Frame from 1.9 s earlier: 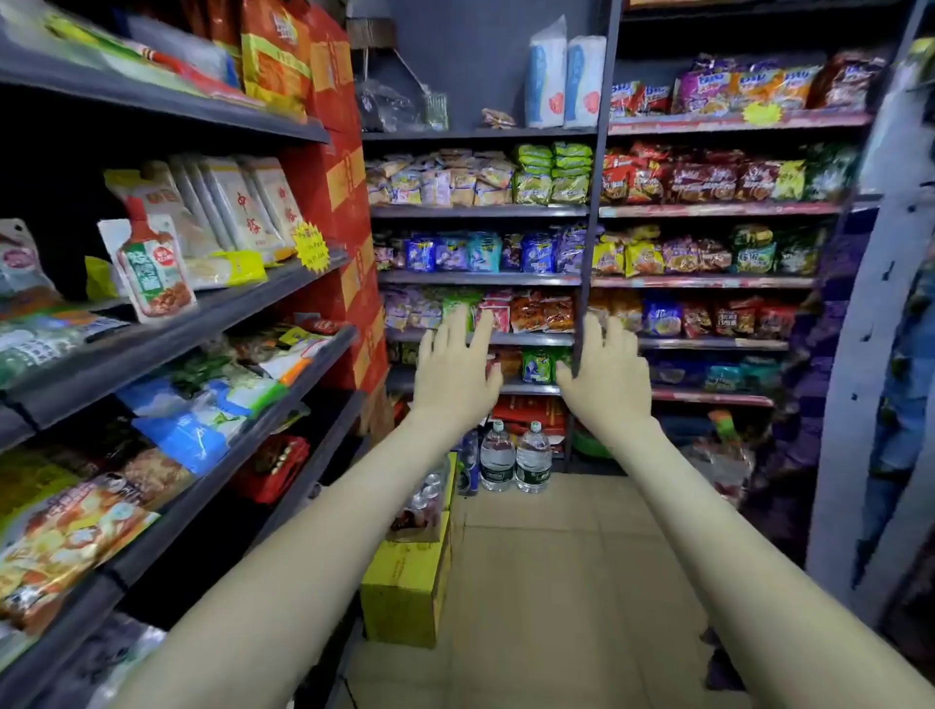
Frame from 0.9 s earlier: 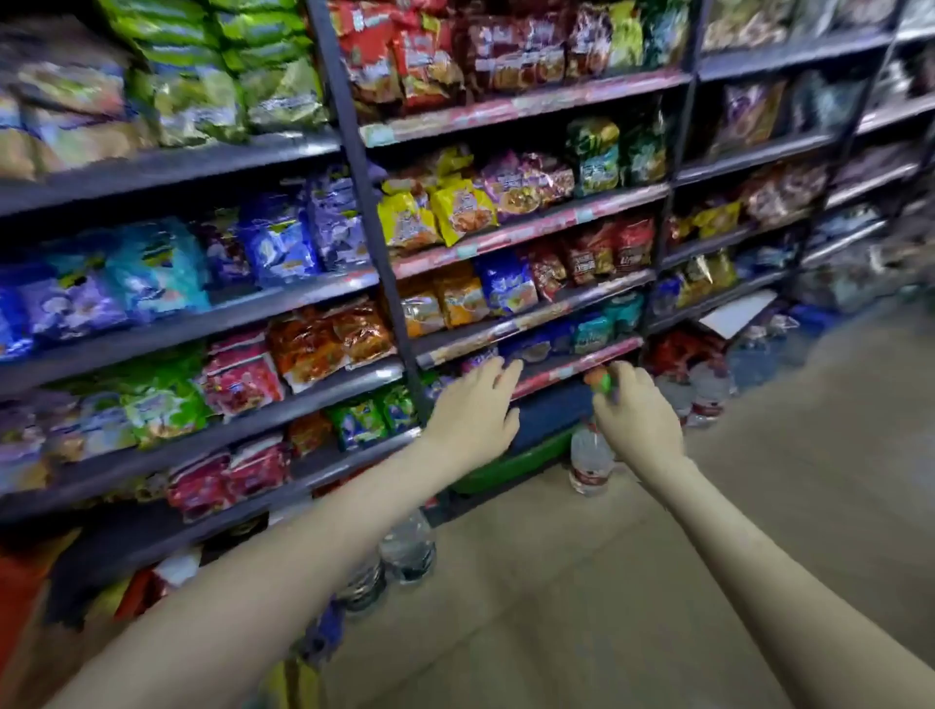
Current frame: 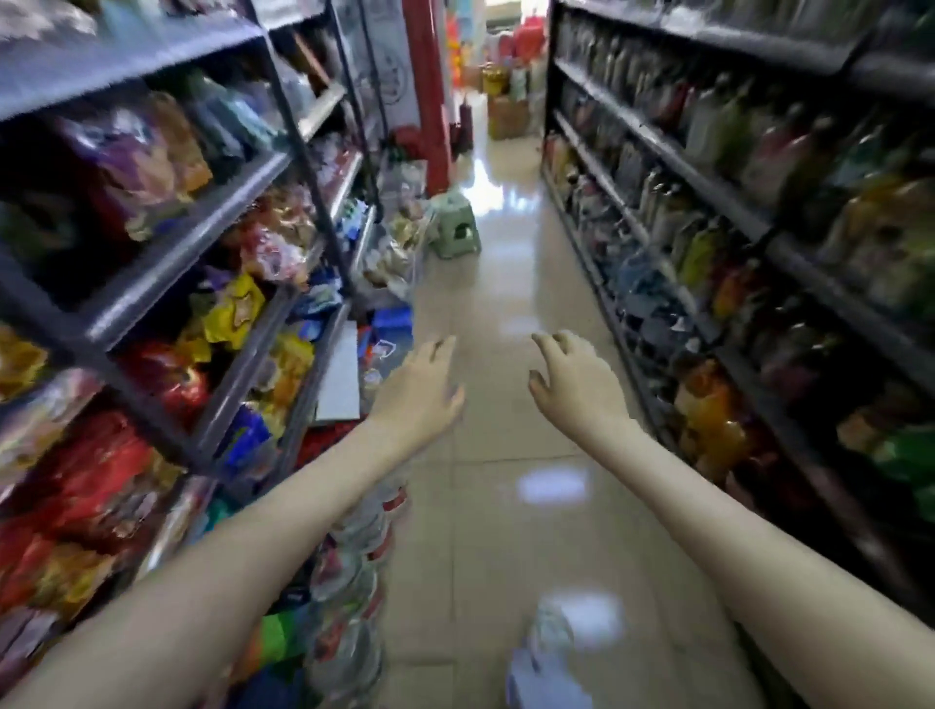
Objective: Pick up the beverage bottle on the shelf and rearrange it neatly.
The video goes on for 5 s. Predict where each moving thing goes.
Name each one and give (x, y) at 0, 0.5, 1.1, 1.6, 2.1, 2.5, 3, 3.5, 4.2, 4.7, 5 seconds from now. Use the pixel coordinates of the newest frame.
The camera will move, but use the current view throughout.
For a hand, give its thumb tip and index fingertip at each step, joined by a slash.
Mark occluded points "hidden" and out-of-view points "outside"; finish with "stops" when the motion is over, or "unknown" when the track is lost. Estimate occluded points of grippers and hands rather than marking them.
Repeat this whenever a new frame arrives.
left hand: (459, 385)/(450, 334) (470, 185)/(466, 163) (496, 85)/(497, 74) (500, 48)/(498, 37) (530, 23)/(530, 12) (537, 26)/(537, 17) (553, 36)/(559, 28) (564, 39)/(573, 31) outside (573, 55)/(583, 39) (576, 63)/(589, 49)
right hand: (536, 372)/(540, 337) (521, 181)/(525, 163) (531, 88)/(538, 74) (521, 40)/(526, 26) (548, 21)/(555, 8) (549, 33)/(555, 21) (562, 44)/(572, 32) (567, 48)/(577, 36) (582, 1)/outside (584, 64)/(594, 47) (593, 56)/(605, 38)

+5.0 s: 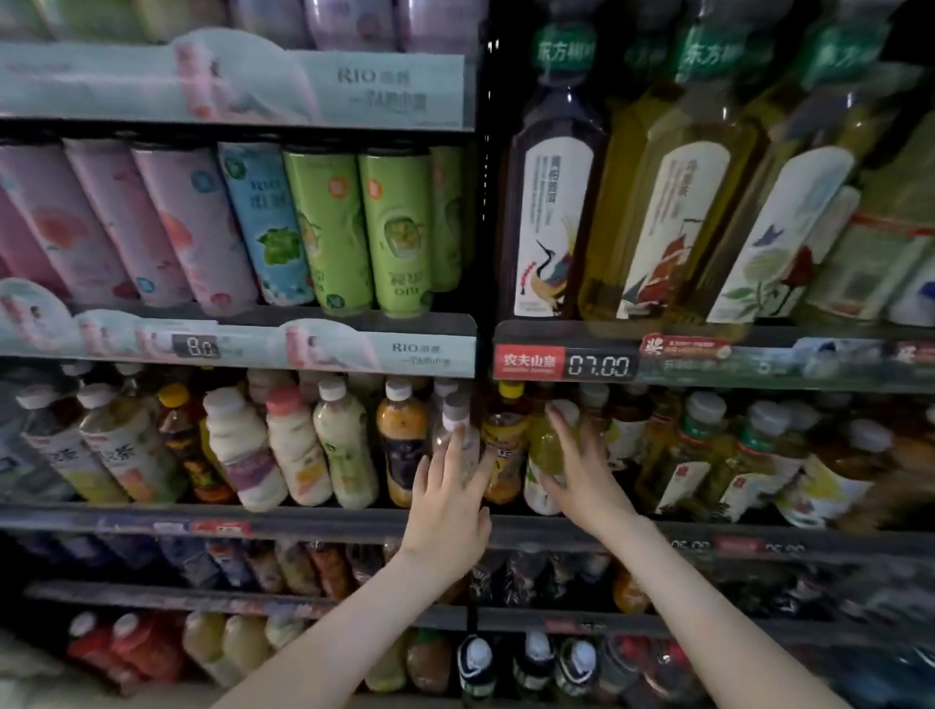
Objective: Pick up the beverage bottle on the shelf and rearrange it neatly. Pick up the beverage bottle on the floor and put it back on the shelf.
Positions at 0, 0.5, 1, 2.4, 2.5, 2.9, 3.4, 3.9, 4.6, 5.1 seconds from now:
amber iced tea bottle with yellow cap: (505, 443) (499, 448) (510, 501) outside outside outside outside outside outside outside
yellow-green drink bottle with white cap: (552, 458) (552, 458) (552, 458) hidden hidden hidden (555, 444) (580, 517) (748, 656) outside
left hand: (479, 528)/(484, 457) (463, 504)/(474, 430) (493, 523)/(495, 458) outside outside outside (589, 448)/(555, 405) (608, 523)/(594, 480) (802, 694)/(775, 626) outside
right hand: (536, 465)/(550, 399) (487, 450)/(483, 412) (490, 507)/(512, 485) outside outside outside (600, 495)/(614, 427) (609, 548)/(593, 471) (764, 659)/(768, 609) outside

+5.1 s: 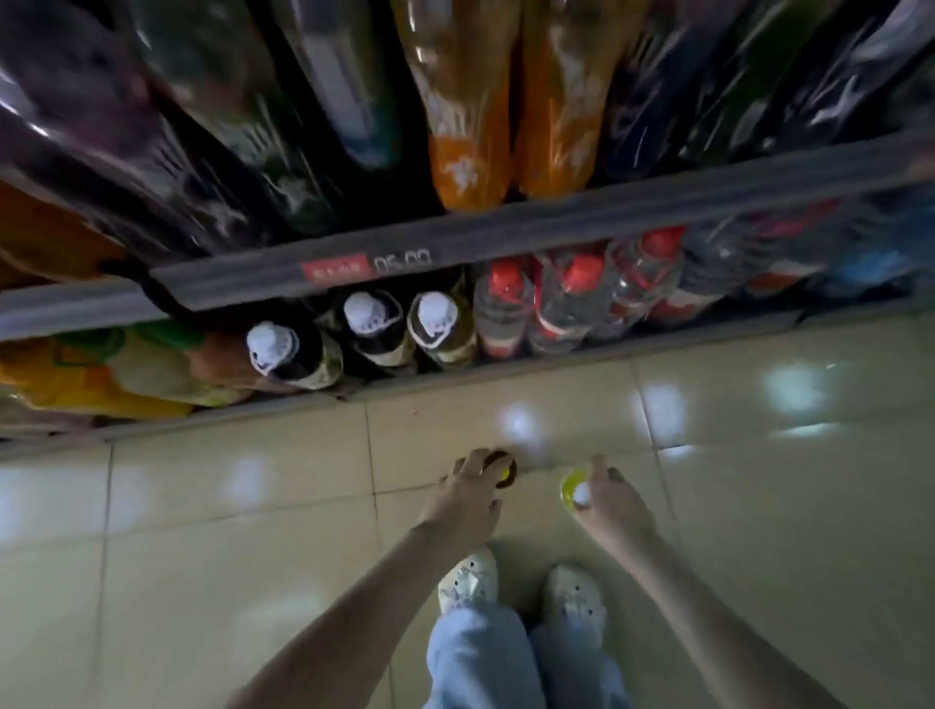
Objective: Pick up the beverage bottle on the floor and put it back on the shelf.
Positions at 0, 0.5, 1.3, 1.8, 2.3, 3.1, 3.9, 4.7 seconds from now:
yellow-green drink bottle with white cap: (577, 490) (555, 461) hidden hidden hidden hidden hidden hidden
left hand: (496, 495)/(510, 446) (506, 476)/(509, 448) unknown
right hand: (569, 500)/(591, 458) (556, 493)/(569, 439) unknown

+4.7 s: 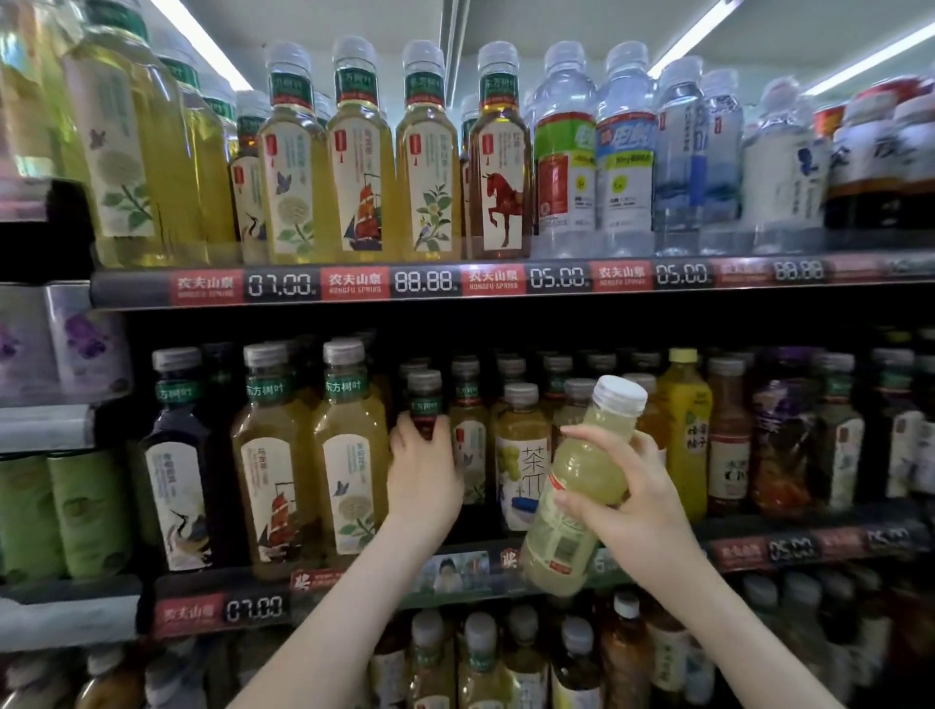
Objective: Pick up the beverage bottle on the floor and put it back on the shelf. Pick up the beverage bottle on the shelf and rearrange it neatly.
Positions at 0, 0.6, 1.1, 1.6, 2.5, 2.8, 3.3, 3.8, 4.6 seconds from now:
pale green juice bottle with white cap: (581, 490) (556, 624) outside outside outside hidden hidden hidden hidden
dark tea bottle with crane label: (894, 431) (894, 431) (894, 431) (894, 431) (894, 431) (894, 431) (894, 431) (897, 418) outside
left hand: (450, 454)/(442, 411) (589, 687)/(548, 607) outside outside outside outside outside/(923, 476) (846, 450)/(832, 399) outside
right hand: (553, 498)/(561, 435) (542, 616)/(550, 505) outside outside outside outside outside (873, 434)/(887, 371) outside

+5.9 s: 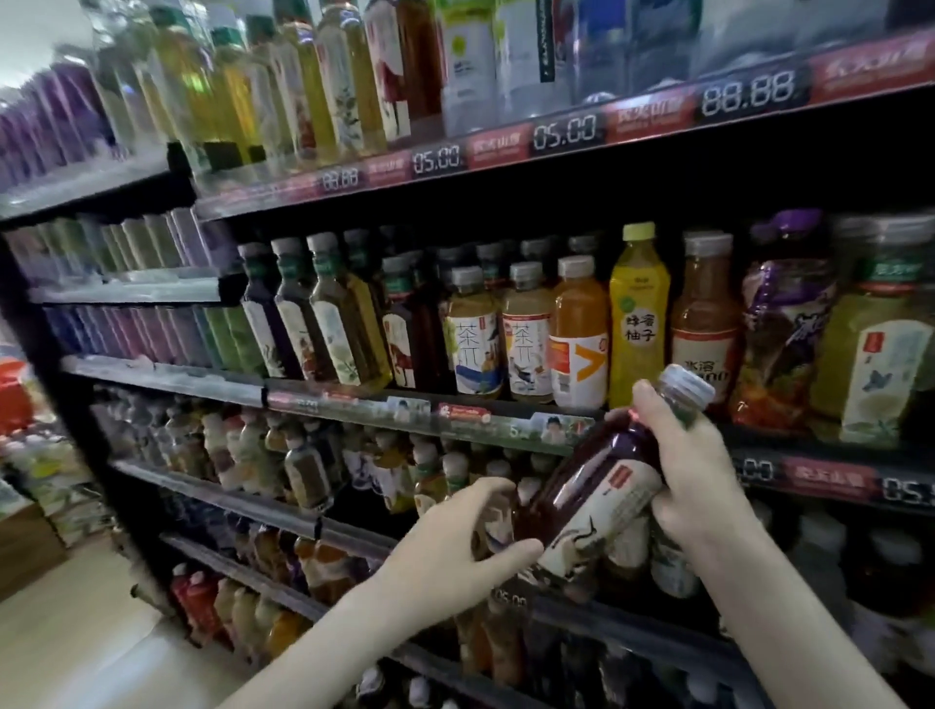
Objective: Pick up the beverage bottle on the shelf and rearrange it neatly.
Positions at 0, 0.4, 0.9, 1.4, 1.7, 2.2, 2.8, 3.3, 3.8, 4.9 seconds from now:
dark tea bottle with crane label: (606, 482) (550, 444) (510, 391) (453, 366) (424, 351) (478, 363) (561, 386) (721, 435) (741, 409) (638, 340)
yellow honey pomelo bottle: (637, 319) (637, 319) (637, 319) (637, 319) (637, 319) (637, 319) (637, 319) (646, 337) (635, 332) (469, 395)
left hand: (549, 540)/(524, 472) (557, 515)/(535, 463) (435, 379)/(448, 401) (415, 370)/(409, 318) (419, 378)/(420, 321) (481, 312)/(436, 260) (502, 313)/(476, 254) (660, 244)/(611, 207) (633, 286)/(618, 254) (450, 300)/(455, 290)
right hand: (631, 385)/(619, 393) (575, 346)/(560, 351) (522, 322)/(526, 320) (449, 310)/(457, 311) (385, 302)/(442, 297) (447, 303)/(482, 297) (534, 310)/(573, 303) (688, 370)/(723, 344) (724, 324)/(773, 317) (602, 312)/(665, 255)

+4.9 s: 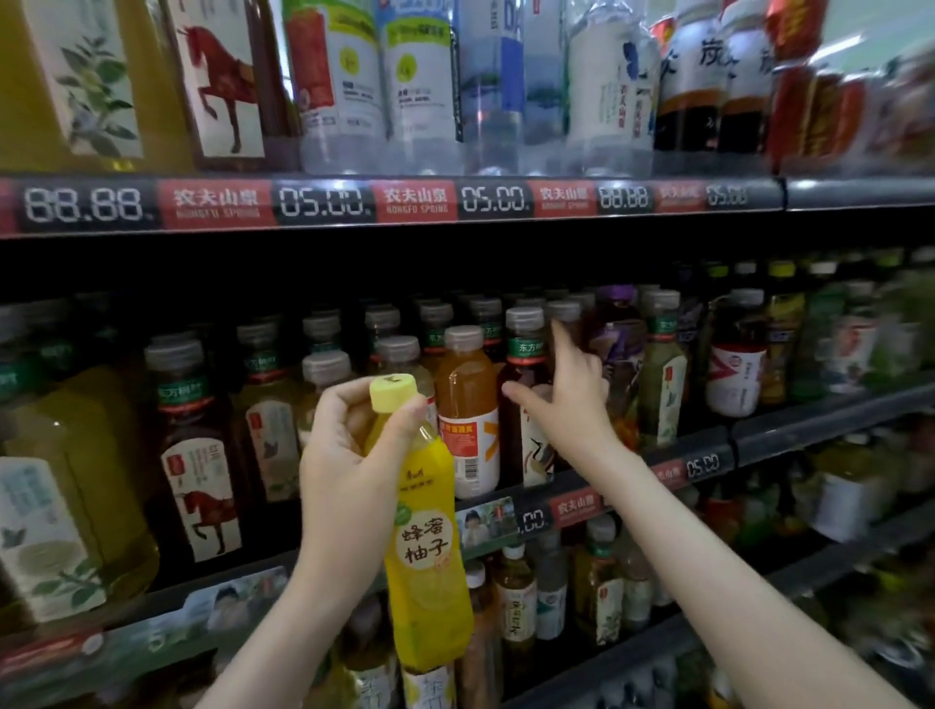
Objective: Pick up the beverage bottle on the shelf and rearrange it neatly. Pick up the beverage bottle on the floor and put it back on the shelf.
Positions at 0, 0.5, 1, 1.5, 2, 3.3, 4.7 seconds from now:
yellow honey pomelo bottle: (419, 526) (786, 548) outside outside outside outside hidden
left hand: (417, 399)/(402, 383) (891, 433)/(837, 403) outside outside outside outside (791, 446)/(764, 413)
right hand: (507, 380)/(548, 321) (772, 580)/(749, 470) outside outside outside outside (832, 439)/(808, 392)

